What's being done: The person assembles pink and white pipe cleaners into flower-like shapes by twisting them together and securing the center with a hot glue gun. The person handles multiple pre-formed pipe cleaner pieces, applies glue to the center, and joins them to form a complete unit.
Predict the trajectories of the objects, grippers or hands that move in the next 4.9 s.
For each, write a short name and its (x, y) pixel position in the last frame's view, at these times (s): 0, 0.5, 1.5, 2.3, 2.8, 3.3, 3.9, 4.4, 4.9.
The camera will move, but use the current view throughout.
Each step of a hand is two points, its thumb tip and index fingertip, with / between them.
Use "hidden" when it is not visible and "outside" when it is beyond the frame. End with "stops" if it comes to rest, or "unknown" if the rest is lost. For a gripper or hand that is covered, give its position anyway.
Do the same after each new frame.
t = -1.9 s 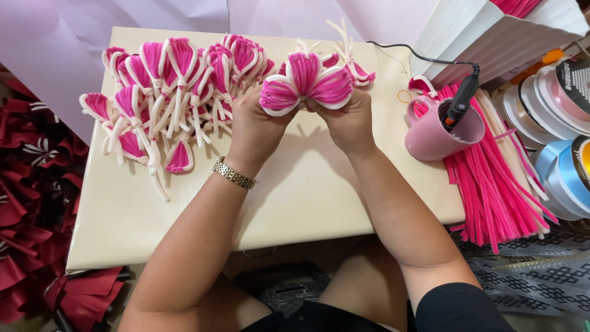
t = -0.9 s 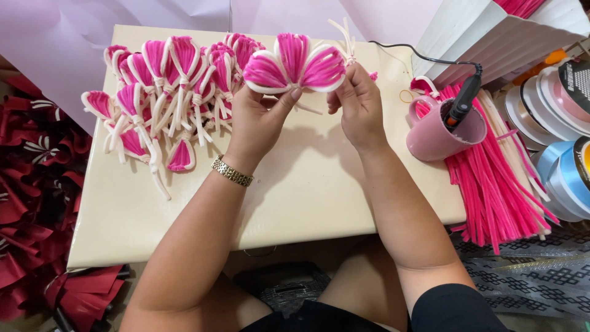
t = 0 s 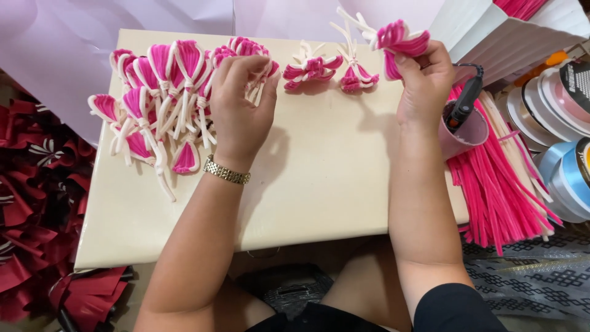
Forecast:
three-petal pink and white pipe cleaner flower: (398, 41) (306, 35) (309, 61) stops
left hand: (276, 74)/(269, 63) (266, 73)/(264, 64) (250, 72)/(247, 59) (251, 70)/(249, 59) (219, 59)/(217, 48) (239, 83)/(214, 69) (233, 87)/(230, 78) (321, 127)/(325, 120) (321, 127)/(322, 136)
right hand: (395, 50)/(407, 49) (313, 35)/(317, 34) (323, 51)/(315, 49) (339, 28)/(337, 20) (314, 122)/(308, 113) (308, 146)/(297, 130) (310, 135)/(306, 135) (325, 94)/(331, 112) (334, 96)/(338, 113)

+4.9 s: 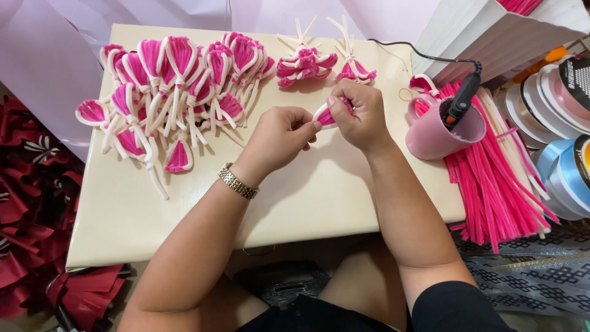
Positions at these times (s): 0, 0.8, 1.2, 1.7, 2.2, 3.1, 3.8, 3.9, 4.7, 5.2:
pink and white pipe cleaner petal: (330, 113) (328, 114) (329, 118) (331, 113) (330, 120) (328, 117) (327, 107) (327, 105) (322, 129) (322, 129)
pink and white pipe cleaner petal: (180, 55) (180, 55) (180, 55) (180, 55) (180, 55) (180, 55) (180, 55) (180, 55) (177, 58) (327, 99)
left hand: (315, 125)/(317, 134) (319, 129)/(320, 139) (326, 133)/(329, 143) (326, 130)/(328, 138) (327, 138)/(330, 149) (327, 137)/(331, 147) (319, 117)/(305, 118) (320, 126)/(303, 125) (183, 76)/(185, 69) (303, 110)/(317, 109)
right hand: (328, 93)/(333, 110) (324, 96)/(341, 112) (322, 103)/(345, 110) (330, 100)/(346, 111) (319, 109)/(344, 117) (318, 110)/(334, 116) (337, 95)/(334, 70) (342, 96)/(342, 62) (321, 107)/(315, 96) (329, 113)/(336, 73)

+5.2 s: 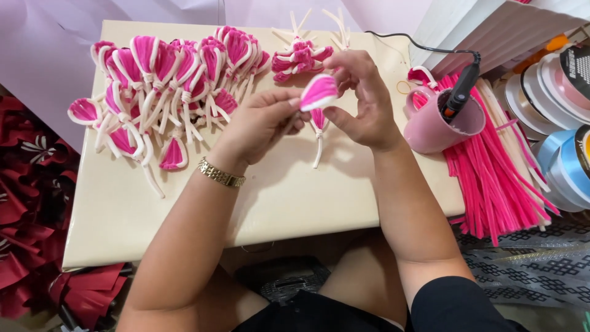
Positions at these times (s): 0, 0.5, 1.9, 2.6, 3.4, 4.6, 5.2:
pink and white pipe cleaner petal: (319, 92) (325, 99) (324, 104) (326, 104) (322, 98) (292, 79) (286, 77)
black hot glue gun: (461, 89) (461, 89) (461, 89) (461, 89) (461, 89) (509, 88) (390, 84)
left hand: (297, 104)/(311, 103) (313, 115)/(319, 124) (316, 124)/(316, 137) (319, 121)/(321, 133) (322, 116)/(307, 110) (297, 98)/(297, 85) (298, 96)/(292, 85)
right hand: (323, 107)/(328, 65) (338, 77)/(332, 97) (328, 99)/(321, 89) (321, 98)/(331, 98) (328, 86)/(319, 88) (543, 86)/(510, 61) (369, 109)/(372, 101)

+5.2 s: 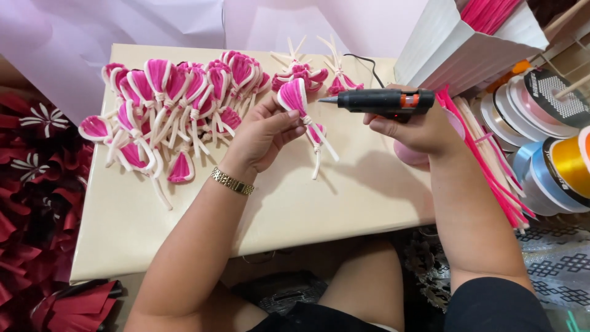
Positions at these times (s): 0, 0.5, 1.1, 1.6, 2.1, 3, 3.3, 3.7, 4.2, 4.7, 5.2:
pink and white pipe cleaner petal: (315, 135) (315, 135) (315, 135) (315, 135) (315, 135) (315, 135) (315, 135) (321, 91) (330, 98) stops
pink and white pipe cleaner petal: (292, 96) (297, 99) (295, 98) (296, 98) (298, 100) (289, 93) (282, 89) (281, 91) (288, 95) (293, 100) (293, 100)
black hot glue gun: (383, 101) (371, 105) (370, 114) (372, 114) (376, 120) (460, 129) (448, 110) stops
left hand: (300, 113)/(295, 103) (303, 114)/(298, 105) (302, 114)/(297, 105) (303, 114)/(297, 105) (304, 115)/(299, 105) (295, 110)/(294, 94) (291, 107)/(284, 96) (289, 108)/(282, 96) (295, 110)/(286, 101) (296, 111)/(290, 106) (299, 111)/(292, 107)
right hand: (365, 124)/(367, 117) (354, 126)/(363, 122) (354, 135)/(366, 131) (359, 135)/(373, 131) (369, 142)/(380, 136) (481, 135)/(451, 124) (338, 143)/(348, 148) (315, 107)/(317, 103) (319, 108)/(321, 107) stops

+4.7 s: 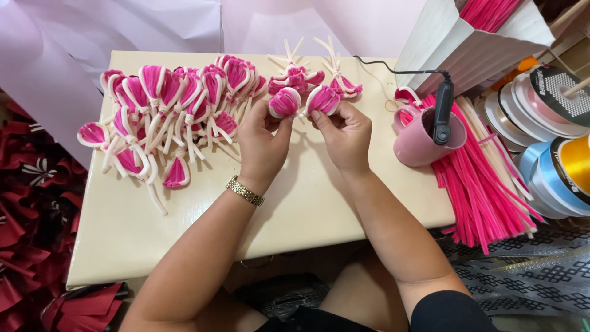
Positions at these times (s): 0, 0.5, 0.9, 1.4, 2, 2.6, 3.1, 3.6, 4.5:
pink and white pipe cleaner petal: (323, 101) (322, 100) (320, 102) (321, 109) (323, 113) (321, 116) (321, 119) stops
pink and white pipe cleaner petal: (285, 102) (284, 103) (285, 105) (289, 112) (286, 110) (288, 113) (292, 116) (296, 119) (297, 121)
left hand: (288, 114)/(282, 109) (291, 114)/(284, 109) (289, 115)/(282, 112) (298, 118)/(290, 108) (290, 114)/(290, 108) (290, 115)/(292, 111) (292, 118)/(301, 116) (294, 121)/(303, 122) (295, 125)/(306, 127)
right hand: (314, 110)/(316, 114) (313, 107)/(315, 112) (310, 109)/(313, 113) (311, 117)/(316, 113) (316, 118)/(317, 114) (312, 119)/(310, 114) (315, 119)/(315, 115) (316, 122)/(315, 119) (316, 124)/(315, 119)

